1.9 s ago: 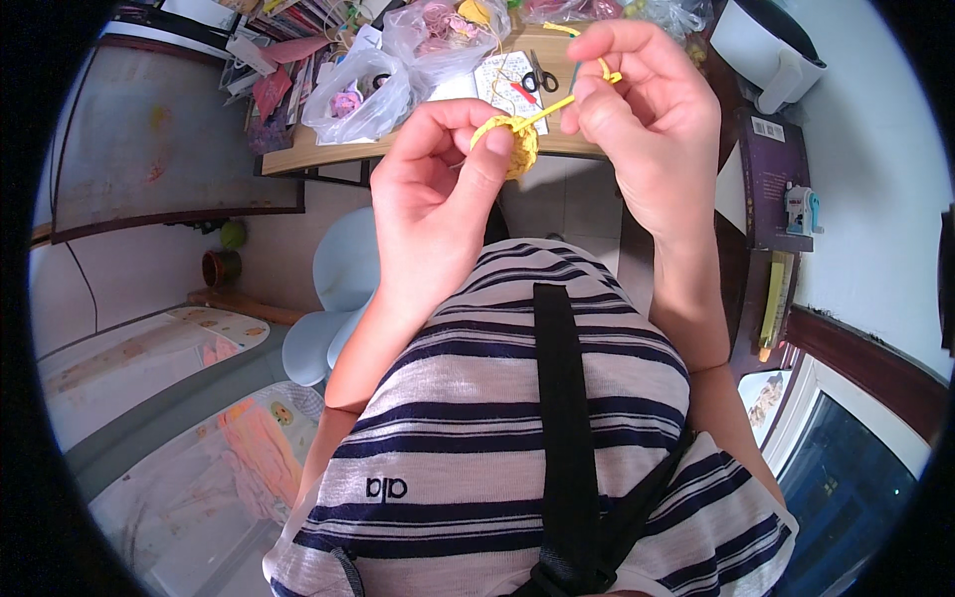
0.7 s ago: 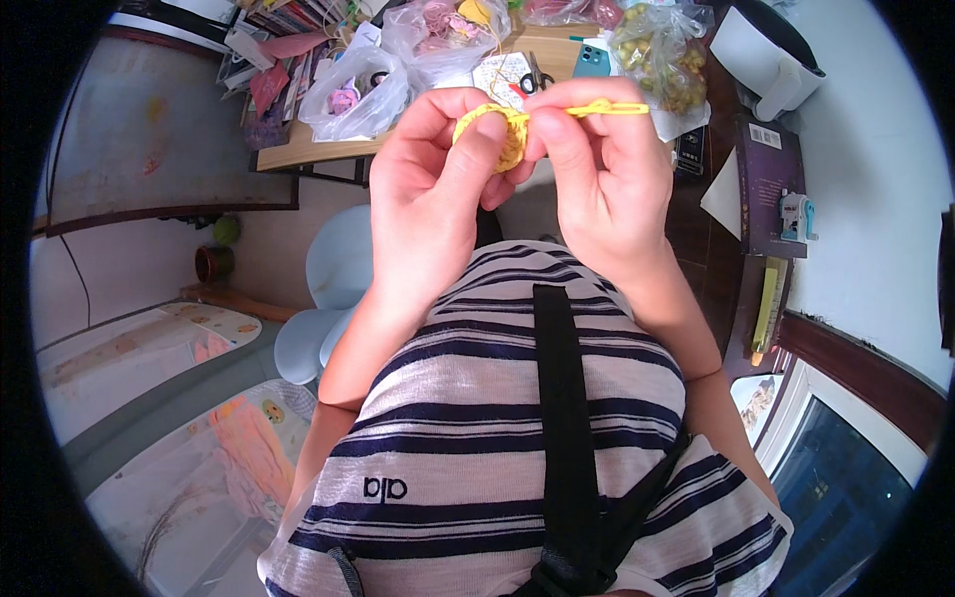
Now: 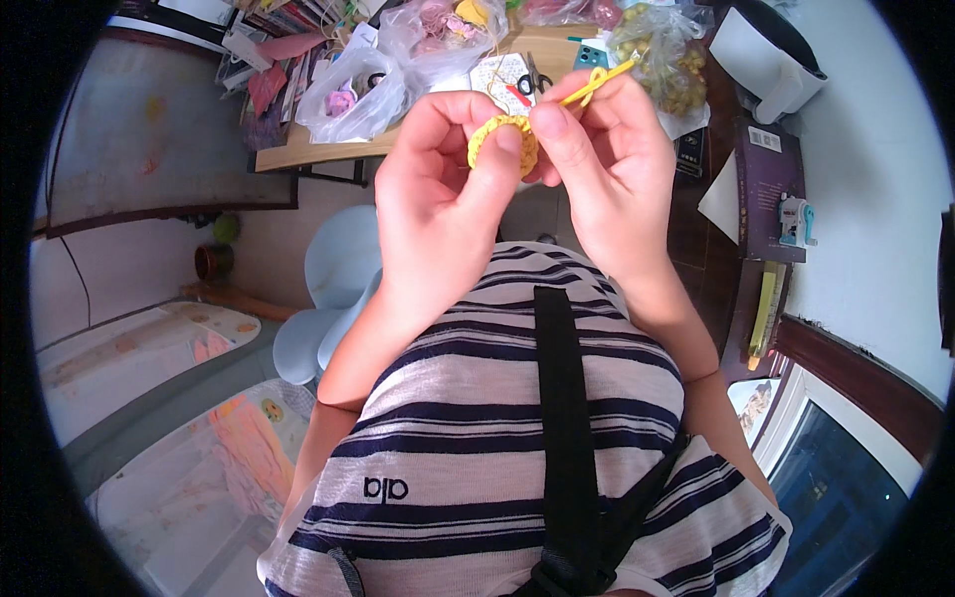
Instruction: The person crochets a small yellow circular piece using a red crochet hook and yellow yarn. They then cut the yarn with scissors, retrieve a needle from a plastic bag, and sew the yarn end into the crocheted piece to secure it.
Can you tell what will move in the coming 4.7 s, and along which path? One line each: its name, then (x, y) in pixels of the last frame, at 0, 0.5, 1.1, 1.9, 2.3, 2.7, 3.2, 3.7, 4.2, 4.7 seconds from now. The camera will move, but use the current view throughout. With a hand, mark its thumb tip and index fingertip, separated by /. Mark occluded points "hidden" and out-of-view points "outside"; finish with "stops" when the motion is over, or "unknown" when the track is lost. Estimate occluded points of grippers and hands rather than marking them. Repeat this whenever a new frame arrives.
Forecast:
yellow crocheted circle with yarn tail: (503, 143) (522, 151) (504, 175) (510, 181) (469, 174) (479, 172) (482, 182) (492, 151) (480, 143) (477, 135)
yellow plastic yarn needle: (588, 90) (601, 103) (579, 124) (563, 125) (544, 134) (539, 114) (545, 125) (583, 142) (570, 138) (566, 134)
left hand: (509, 123)/(503, 115) (527, 132)/(517, 125) (489, 143)/(520, 140) (522, 160)/(537, 143) (504, 163)/(503, 142) (514, 162)/(516, 145) (522, 175)/(525, 158) (512, 166)/(514, 119) (495, 149)/(492, 123) (497, 132)/(491, 123)
right hand: (539, 118)/(552, 95) (587, 115)/(579, 81) (627, 110)/(605, 85) (570, 121)/(538, 117) (568, 125)/(538, 123) (574, 119)/(544, 97) (590, 120)/(551, 112) (605, 134)/(584, 120) (582, 138)/(576, 121) (528, 129)/(548, 115)

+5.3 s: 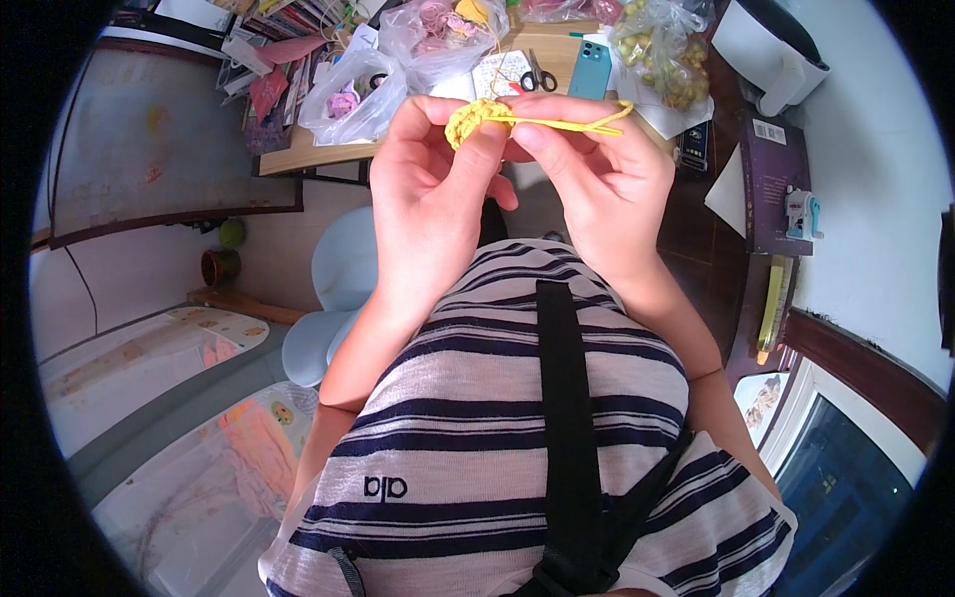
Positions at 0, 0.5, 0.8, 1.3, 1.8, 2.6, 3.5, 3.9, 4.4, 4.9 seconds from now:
yellow crocheted circle with yarn tail: (477, 124) (484, 121) (481, 138) (485, 172) (491, 147) (489, 117) (485, 135) (480, 143) (477, 153) (484, 140)
yellow plastic yarn needle: (558, 125) (568, 101) (545, 99) (574, 103) (568, 95) (558, 131) (551, 162) (518, 159) (500, 167) (501, 148)
left hand: (489, 119)/(488, 119) (495, 117)/(487, 111) (495, 134)/(506, 116) (527, 146)/(520, 152) (521, 138)/(524, 122) (503, 120)/(501, 94) (504, 129)/(480, 106) (485, 150)/(479, 158) (486, 154)/(470, 169) (492, 148)/(466, 125)
right hand: (528, 130)/(532, 104) (551, 109)/(540, 88) (565, 113)/(548, 90) (575, 105)/(558, 100) (579, 113)/(560, 96) (564, 138)/(573, 121) (549, 171)/(562, 160) (533, 162)/(539, 141) (522, 175)/(498, 164) (595, 102)/(576, 92)

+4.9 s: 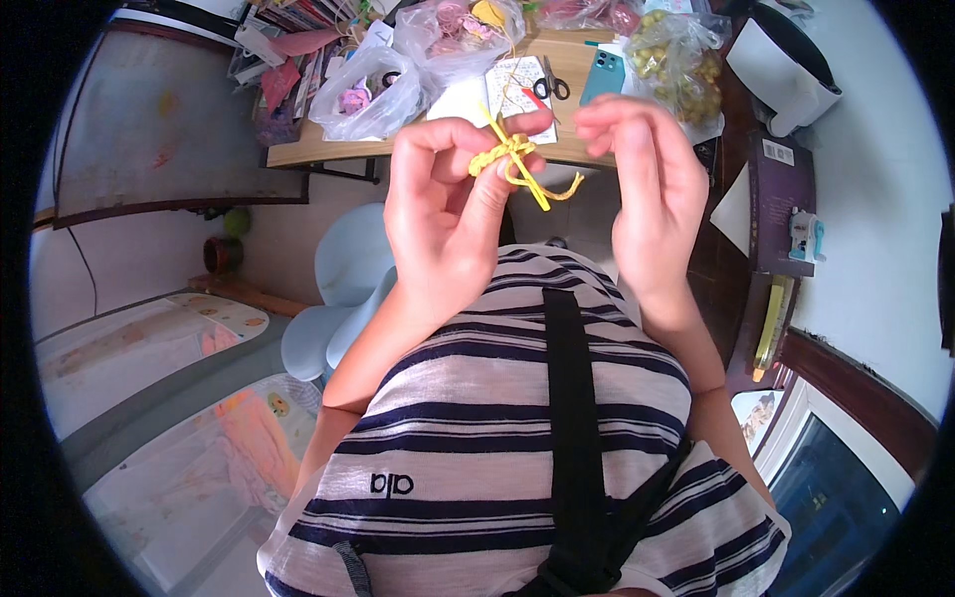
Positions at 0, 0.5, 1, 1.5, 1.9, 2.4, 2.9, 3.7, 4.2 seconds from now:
yellow crocheted circle with yarn tail: (501, 154) (514, 200) (417, 160) (322, 162) (274, 179) (280, 183) (412, 103) (435, 52) (405, 25)
yellow plastic yarn needle: (518, 163) (539, 165) (472, 120) (364, 96) (304, 108) (320, 103) (480, 53) outside (461, 17)
left hand: (509, 162)/(484, 138) (512, 201)/(522, 173) (407, 154)/(427, 134) (317, 163)/(336, 142) (268, 178)/(282, 159) (274, 180)/(277, 166) (409, 108)/(427, 87) (422, 59)/(430, 42) (394, 31)/(397, 29)
right hand: (614, 124)/(595, 111) (574, 118)/(550, 142) (508, 81)/(481, 95) (368, 55)/(353, 83) (300, 71)/(300, 100) (319, 79)/(313, 104) (494, 17)/(464, 50) outside (431, 25)/(444, 32)

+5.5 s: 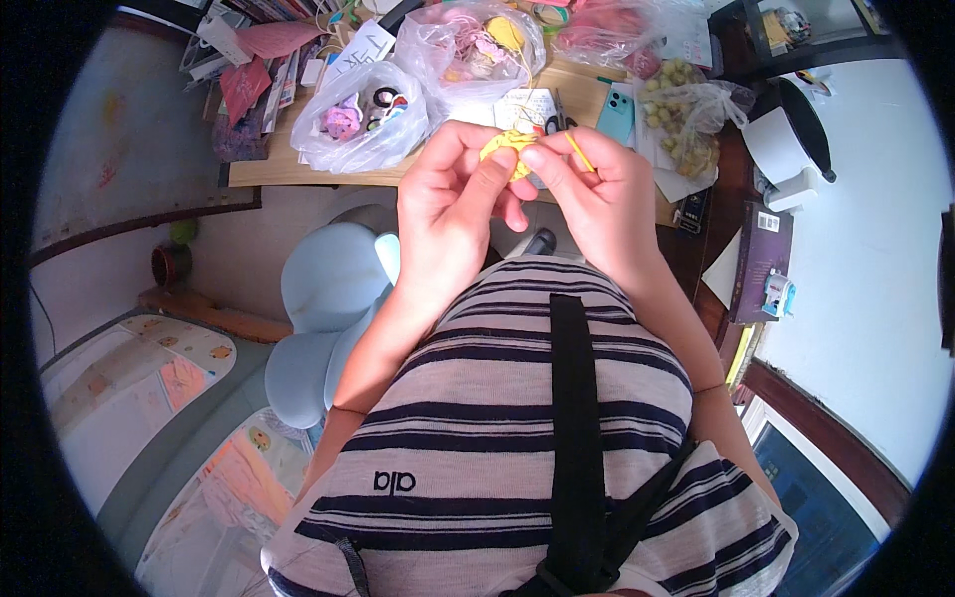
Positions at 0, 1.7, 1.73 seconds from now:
yellow crocheted circle with yarn tail: (510, 152) (431, 112) (437, 114)
yellow plastic yarn needle: (579, 152) (497, 189) (504, 188)
left hand: (504, 151)/(518, 146) (424, 126)/(430, 106) (432, 130)/(438, 112)
right hand: (533, 157)/(531, 158) (445, 189)/(448, 176) (452, 187)/(456, 174)

